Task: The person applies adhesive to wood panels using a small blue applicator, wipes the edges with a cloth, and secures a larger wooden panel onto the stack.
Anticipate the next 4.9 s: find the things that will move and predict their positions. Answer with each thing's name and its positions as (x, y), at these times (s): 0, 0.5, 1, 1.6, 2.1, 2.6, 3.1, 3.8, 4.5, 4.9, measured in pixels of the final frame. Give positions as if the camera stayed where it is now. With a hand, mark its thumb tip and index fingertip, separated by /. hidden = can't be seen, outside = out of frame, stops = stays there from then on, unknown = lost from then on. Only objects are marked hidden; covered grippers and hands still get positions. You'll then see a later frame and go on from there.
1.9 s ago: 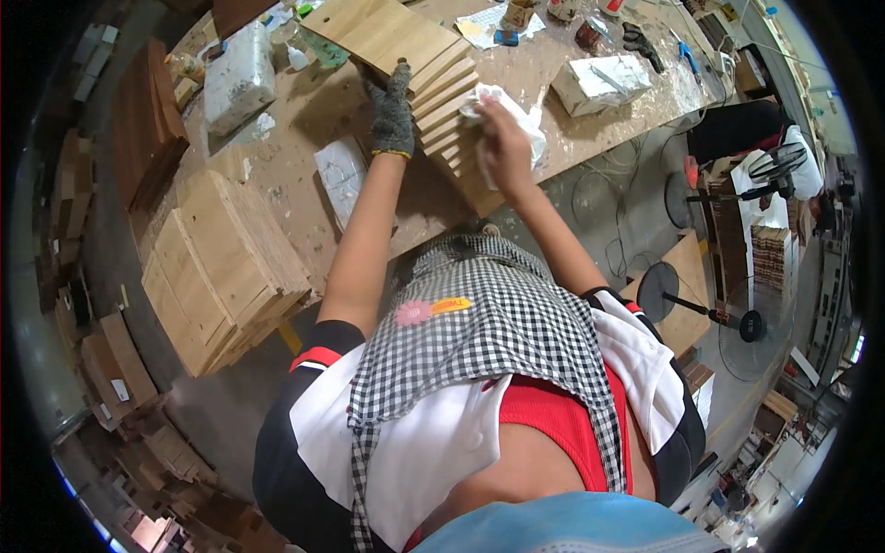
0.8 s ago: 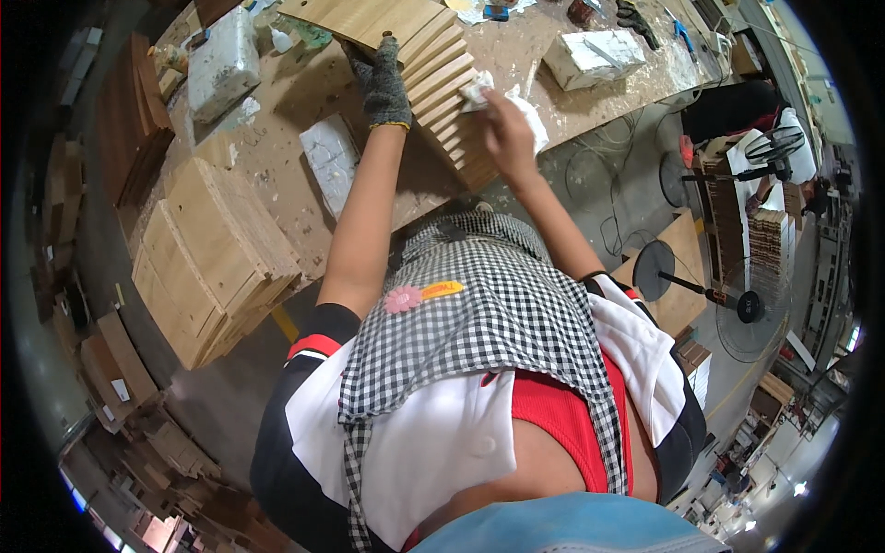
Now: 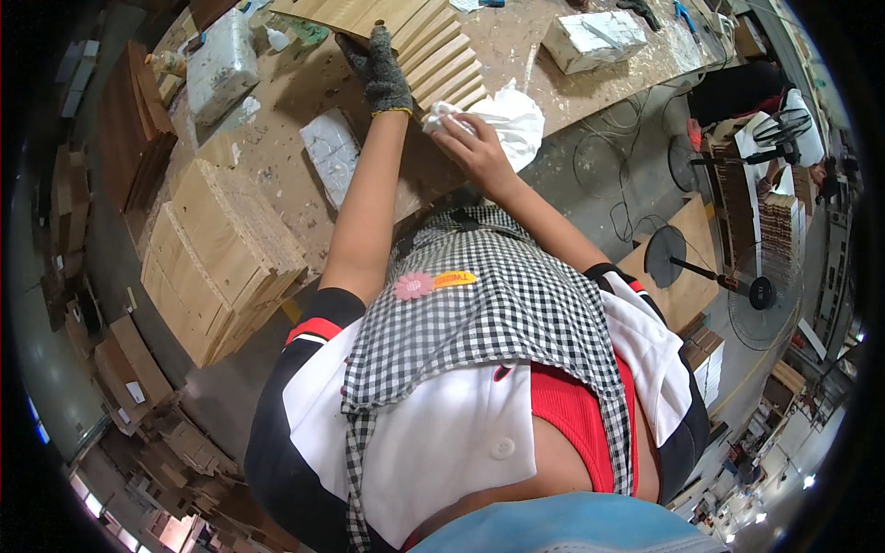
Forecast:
stack of light wood panels: (398, 44) (403, 45) (409, 43) (410, 48) (412, 61) (422, 71) (424, 69) (420, 64) (416, 60) (429, 60)
white cloth: (505, 124) (513, 130) (520, 131) (520, 130) (517, 140) (521, 152) (489, 159) (513, 122) (508, 129) (523, 130)
left hand: (380, 32)/(339, 31) (400, 85)/(382, 68) (412, 90)/(389, 68) (421, 107)/(402, 93) (414, 100)/(407, 95) (407, 116)/(433, 104) (414, 109)/(439, 98) (410, 107)/(429, 94) (455, 146)/(423, 131) (471, 144)/(451, 120)
right hand: (459, 148)/(443, 130) (469, 152)/(460, 132) (469, 161)/(453, 145) (467, 168)/(453, 152) (475, 180)/(462, 163) (479, 191)/(463, 178) (484, 188)/(467, 177) (521, 150)/(514, 131) (515, 132)/(518, 122) (526, 127)/(534, 116)

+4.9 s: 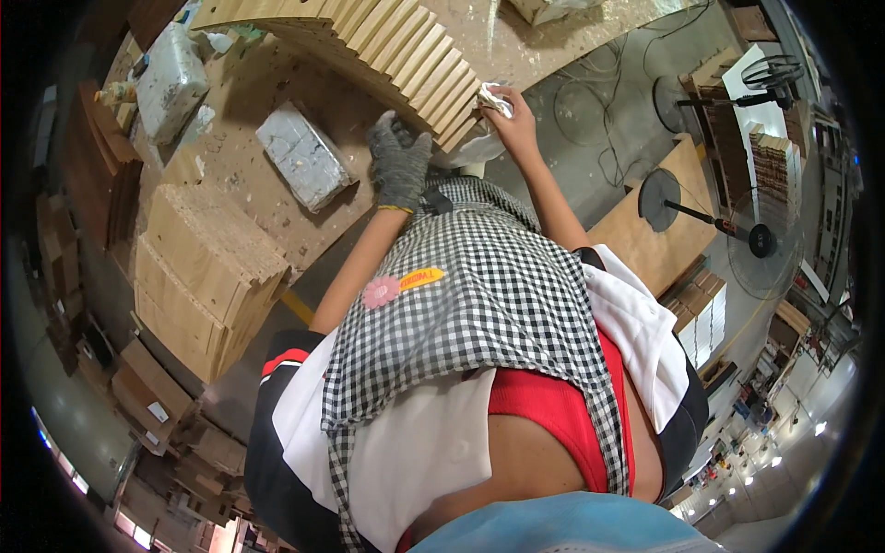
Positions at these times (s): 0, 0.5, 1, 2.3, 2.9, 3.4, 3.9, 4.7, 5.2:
stack of light wood panels: (368, 53) (352, 56) (359, 62) (338, 32) (367, 11) (359, 18) (366, 36) (432, 90) (443, 95)
white cloth: (489, 108) (470, 108) (480, 133) (487, 118) (504, 85) stops
small metal scraper blade: hidden hidden hidden hidden outside outside (540, 94) (456, 161) (461, 159)
left hand: (425, 135)/(400, 113) (438, 156)/(440, 135) (437, 158)/(442, 134) (429, 150)/(437, 115) (465, 136)/(473, 115) (487, 152)/(479, 116) (458, 172)/(463, 144) (439, 158)/(439, 148) (446, 155)/(447, 145)
right hand: (486, 108)/(494, 95) (481, 121)/(475, 99) (495, 119)/(495, 98) (506, 94)/(497, 64) outside outside (539, 105)/(535, 92) (458, 171)/(458, 173) (462, 166)/(462, 168)

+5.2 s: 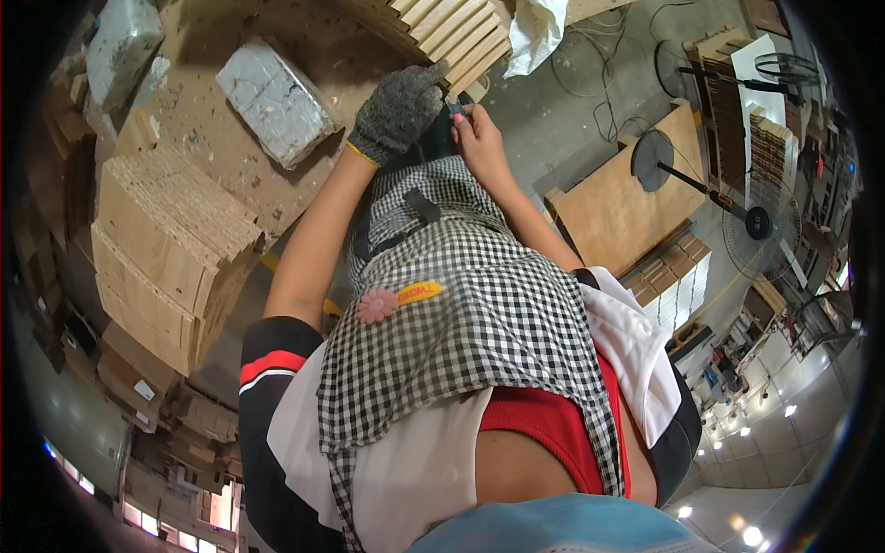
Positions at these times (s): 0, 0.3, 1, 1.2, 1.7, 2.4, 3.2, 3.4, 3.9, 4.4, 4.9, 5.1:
stack of light wood panels: (436, 25) (434, 25) outside outside outside (402, 30) (420, 43) (421, 45) (406, 41) outside outside outside
small metal scraper blade: (455, 109) (453, 106) (447, 175) (447, 175) (454, 173) (429, 144) (437, 143) (437, 137) (430, 142) (593, 26) outside outside
left hand: (436, 103)/(437, 89) (432, 99)/(435, 83) (386, 155)/(393, 113) (383, 159)/(390, 114) (385, 160)/(392, 117) (416, 129)/(423, 94) (423, 136)/(434, 95) (422, 135)/(433, 94) (418, 139)/(427, 101) (438, 105)/(450, 73) (498, 57)/(521, 32) (498, 56)/(516, 33)
right hand: (456, 119)/(456, 121) (456, 116)/(456, 117) (442, 181)/(422, 182) (443, 187)/(425, 178) (442, 196)/(449, 192) (420, 146)/(422, 163) (427, 142)/(427, 157) (427, 140)/(428, 155) (423, 144)/(431, 164) outside unknown

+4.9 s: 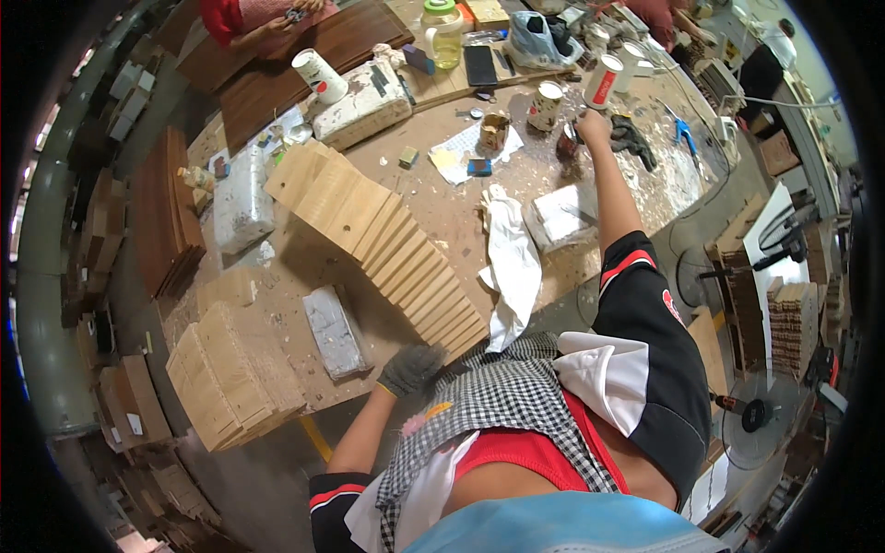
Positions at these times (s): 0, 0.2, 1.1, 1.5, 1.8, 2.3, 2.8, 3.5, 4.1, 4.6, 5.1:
stack of light wood panels: (376, 242) (373, 244) (363, 280) (357, 287) (341, 276) (335, 263) (335, 256) (338, 266) (344, 276) (373, 272) (385, 300)
white cloth: (512, 263) (512, 263) (512, 263) (512, 258) (471, 250) (483, 228) (492, 230) stops
left hand: (433, 370)/(446, 356) (433, 370)/(444, 356) (385, 346)/(391, 330) (306, 279)/(301, 268) (322, 253)/(285, 248) (306, 243)/(270, 231) (288, 159)/(277, 146) (287, 179)/(279, 168) (290, 199)/(284, 192) (310, 214)/(305, 209) (351, 234)/(345, 229)
right hand: (578, 122)/(581, 118) (576, 118)/(577, 117) (427, 289)/(419, 293) (459, 271)/(462, 248) (423, 260)/(416, 234) (448, 240)/(449, 226) (354, 236)/(362, 221) (380, 259)/(377, 250) (402, 303)/(400, 288) (485, 305)/(485, 295) (479, 338)/(455, 332)

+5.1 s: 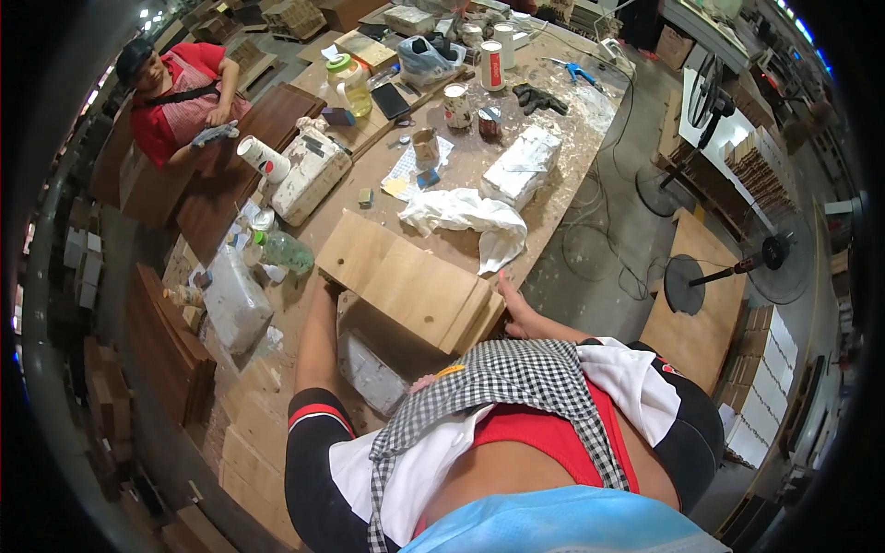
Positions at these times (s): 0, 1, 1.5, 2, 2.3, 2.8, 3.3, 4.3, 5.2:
stack of light wood panels: (408, 288) (420, 297) (420, 297) (419, 299) (418, 295) (414, 303) (411, 345) (417, 337) (433, 306)
small white wrapped brick: (371, 373) (371, 373) (354, 374) (341, 394) stops
left hand: (355, 249)/(349, 251) (343, 306)/(334, 302) (362, 367)/(340, 360) (339, 327)/(335, 318) (365, 300)/(360, 295) (341, 296)/(340, 287) (358, 387)/(348, 378) (459, 417)/(440, 412) (444, 390)/(453, 368)
right hand: (501, 273)/(479, 285) (516, 308)/(494, 317) (519, 308)/(506, 321) (519, 307)/(498, 323) (510, 320)/(489, 335) (497, 326)/(471, 338) (501, 337)/(487, 354) (435, 300)/(414, 311) (452, 308)/(435, 326)

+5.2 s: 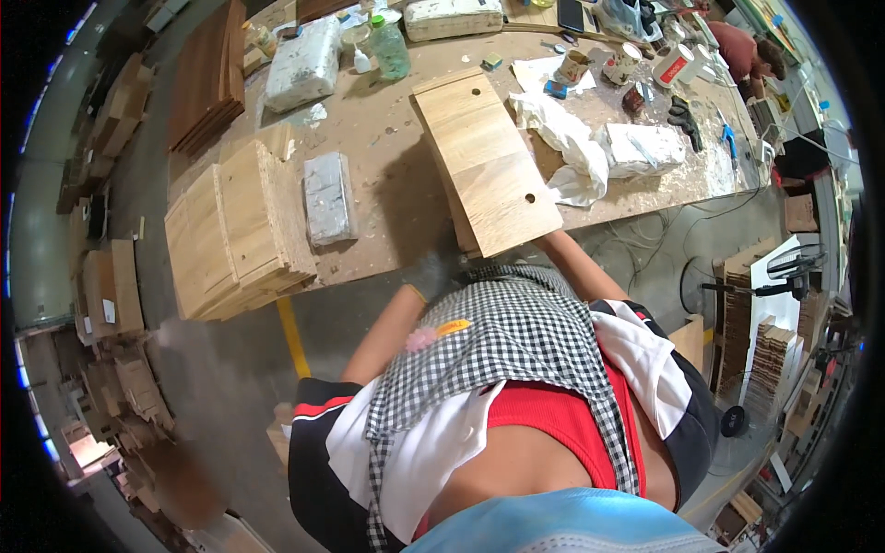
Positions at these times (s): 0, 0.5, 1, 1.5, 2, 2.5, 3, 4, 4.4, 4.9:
white cloth: (567, 145) (567, 145) (567, 145) (567, 145) (567, 145) (567, 145) (567, 145) (575, 148) (558, 102) (570, 138)
small blue applicator block: (555, 88) (555, 88) (555, 88) (565, 81) (540, 52) (495, 62) (488, 76) (544, 73) stops
left hand: (456, 226)/(474, 218) (407, 82)/(440, 88) (415, 114)/(431, 111) (480, 103)/(459, 101) (596, 107)/(546, 67) (581, 98)/(543, 52) (581, 100)/(546, 56) (585, 92)/(554, 44) (580, 95)/(543, 52) (567, 133)/(520, 96)
right hand: (522, 162)/(487, 171) (496, 66)/(472, 88) (520, 74)/(491, 91) (577, 80)/(576, 74) (587, 43)/(581, 32) (565, 24)/(552, 6) (564, 22)/(548, 6) (567, 72)/(566, 64) (553, 15)/(538, 9) (604, 100)/(588, 79)

